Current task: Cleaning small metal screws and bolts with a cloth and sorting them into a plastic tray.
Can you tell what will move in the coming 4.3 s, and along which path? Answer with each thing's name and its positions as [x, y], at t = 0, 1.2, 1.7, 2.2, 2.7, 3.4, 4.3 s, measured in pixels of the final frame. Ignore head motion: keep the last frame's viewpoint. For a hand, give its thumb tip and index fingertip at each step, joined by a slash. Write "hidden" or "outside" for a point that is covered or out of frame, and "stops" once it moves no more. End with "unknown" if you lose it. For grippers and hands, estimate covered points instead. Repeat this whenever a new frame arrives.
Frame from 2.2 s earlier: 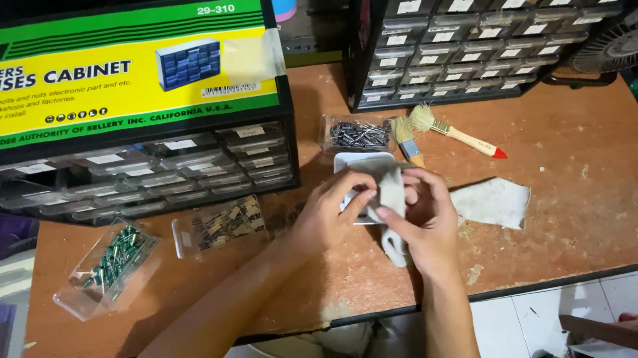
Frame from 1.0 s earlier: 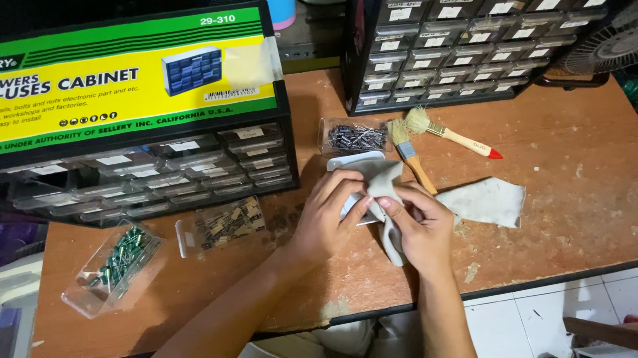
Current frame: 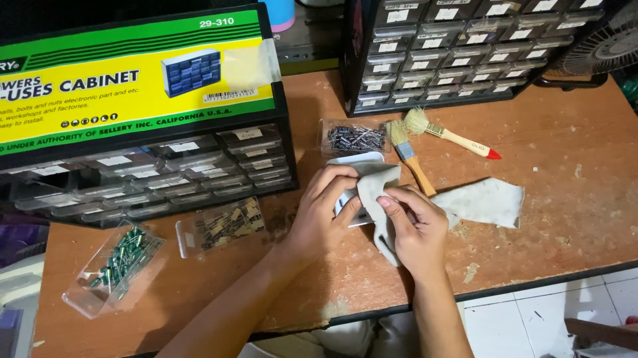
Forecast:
left hand: [363, 194]/[357, 189] [366, 198]/[362, 195] [364, 196]/[362, 192] [368, 198]/[368, 192] [368, 209]/[366, 204] [367, 202]/[372, 188] [369, 196]/[369, 188]
right hand: [380, 197]/[380, 195] [373, 197]/[379, 194] [373, 200]/[377, 195] [378, 196]/[381, 193] [379, 199]/[381, 198] [378, 199]/[382, 198] [369, 206]/[376, 201]

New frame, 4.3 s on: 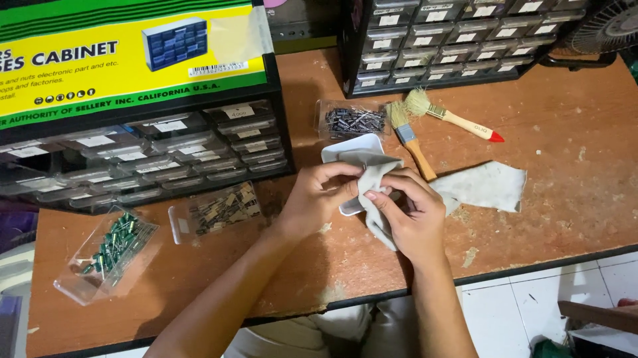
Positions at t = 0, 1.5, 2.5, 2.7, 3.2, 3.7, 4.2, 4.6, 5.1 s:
grey cleaning cloth: [376, 187] [397, 185] [405, 183] [401, 176] [402, 176] [403, 175] [405, 176] [402, 175] [398, 172]
small white plastic tray: [352, 165] [352, 165] [361, 173] [349, 177] [352, 177] [350, 177] [354, 188] stops
left hand: [367, 180]/[367, 173] [358, 185]/[360, 187] [341, 199]/[340, 189] [336, 200]/[331, 193] [349, 190]/[351, 189] [359, 199]/[357, 190] [361, 163]/[363, 162] [356, 165]/[362, 155] [344, 216]/[345, 212]
right hand: [367, 190]/[374, 185] [412, 174]/[415, 171] [421, 170]/[424, 170] [423, 171]/[425, 169] [423, 171]/[427, 170] [423, 171]/[425, 170] [429, 170]/[431, 167] [422, 170]/[425, 168] [422, 170]/[426, 167]

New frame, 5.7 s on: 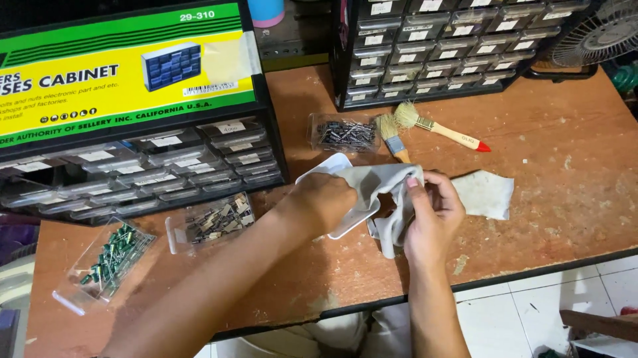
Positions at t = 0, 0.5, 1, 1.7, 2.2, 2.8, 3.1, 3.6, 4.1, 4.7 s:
grey cleaning cloth: [391, 185] [387, 189] [372, 196] [371, 193] [368, 195] [368, 196] [367, 193] [364, 195] stops
left hand: [336, 210]/[335, 212] [354, 174]/[355, 162] [364, 182]/[365, 159] [360, 187]/[362, 186] [357, 194]/[358, 190] [360, 187]/[357, 184] [358, 191]/[358, 184] [348, 186]/[355, 180] [354, 185]/[359, 177] [359, 190]/[360, 177]
right hand: [407, 179]/[413, 175] [396, 181]/[399, 175] [360, 191]/[369, 180] [371, 188]/[370, 185] [369, 190]/[373, 183] [370, 188]/[373, 181] [370, 188]/[376, 181] [367, 187]/[370, 179] [370, 185]/[370, 182] [369, 189]/[368, 188]

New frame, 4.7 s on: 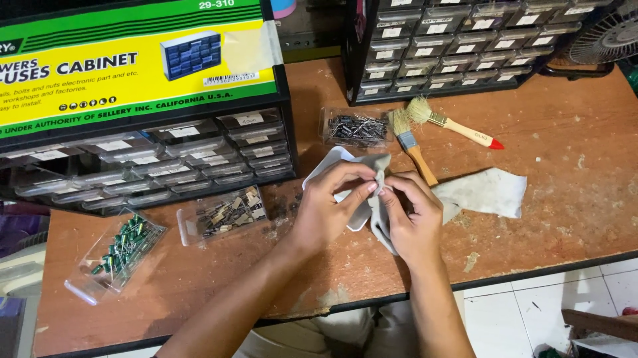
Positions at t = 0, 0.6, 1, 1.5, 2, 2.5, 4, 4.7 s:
grey cleaning cloth: [379, 195] [381, 199] [400, 178] [404, 178] [399, 182] [391, 196] [384, 203] [383, 198]
left hand: [373, 186]/[374, 173] [376, 195]/[380, 182] [360, 140]/[365, 136] [343, 189]/[340, 190] [338, 200]/[343, 202] [374, 172]/[377, 155] [373, 191]/[361, 181] [370, 191]/[357, 178]
right hand: [382, 185]/[381, 185] [376, 185]/[378, 179] [421, 174]/[421, 168] [425, 173]/[426, 169] [417, 174]/[419, 171] [392, 179]/[394, 173] [379, 186]/[376, 195] [377, 192]/[379, 185]

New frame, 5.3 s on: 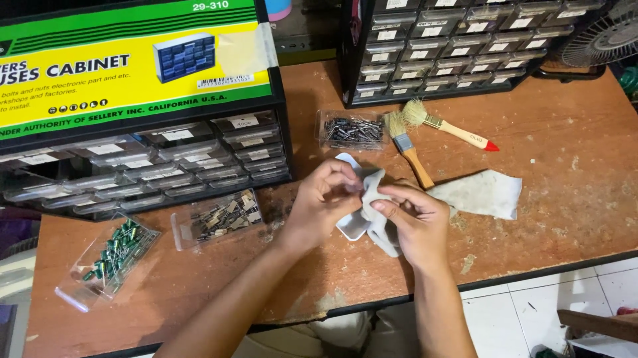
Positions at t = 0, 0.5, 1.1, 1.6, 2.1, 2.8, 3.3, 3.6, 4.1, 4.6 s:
grey cleaning cloth: [375, 207] [375, 208] [379, 210] [404, 195] [406, 196] [386, 215] [340, 211] [388, 225] stops
clear drawer of dark metal parts: [353, 130] [353, 130] [353, 130] [353, 130] [368, 134] [376, 154] [284, 202] [280, 226] [262, 233] [177, 275]
left hand: [363, 199]/[353, 180] [367, 191]/[353, 170] [370, 198]/[364, 182] [367, 148]/[364, 140] [366, 158]/[375, 119] [387, 177]/[368, 130] [302, 232]/[267, 184] [279, 260]/[253, 197] [224, 273]/[215, 236] [178, 335]/[83, 293]
right hand: [370, 204]/[378, 189] [368, 204]/[377, 196] [375, 194]/[375, 187] [447, 185]/[444, 180] [442, 185]/[440, 180] [411, 178]/[411, 194] [334, 209]/[355, 166] [319, 198]/[312, 176] [307, 199]/[304, 178] [218, 232]/[214, 213]

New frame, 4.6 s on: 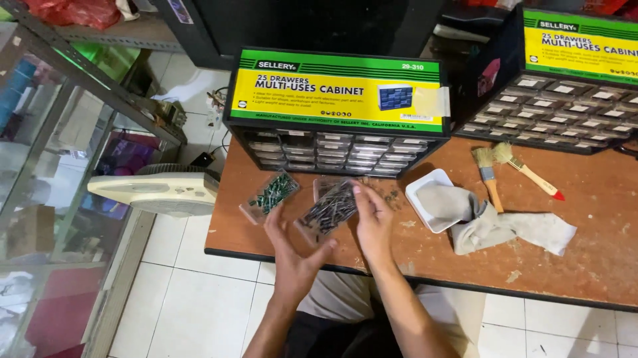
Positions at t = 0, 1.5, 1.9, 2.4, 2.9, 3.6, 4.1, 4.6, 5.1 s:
clear drawer of dark metal parts: [330, 211] [241, 163] [245, 165] [241, 161] [244, 157] stops
left hand: [334, 242]/[280, 204] [260, 177]/[214, 159] [262, 177]/[219, 158] [257, 173]/[215, 157] [263, 169]/[219, 155] [267, 169]/[218, 160] [267, 176]/[217, 164] [268, 175]/[218, 157] [270, 175]/[220, 160]
right hand: [356, 193]/[351, 181] [317, 186]/[312, 171] [324, 200]/[318, 185] [324, 209]/[319, 195] [324, 207]/[321, 194] [281, 191]/[257, 123] [289, 185]/[263, 119] [264, 181]/[265, 120] [271, 183]/[266, 120]

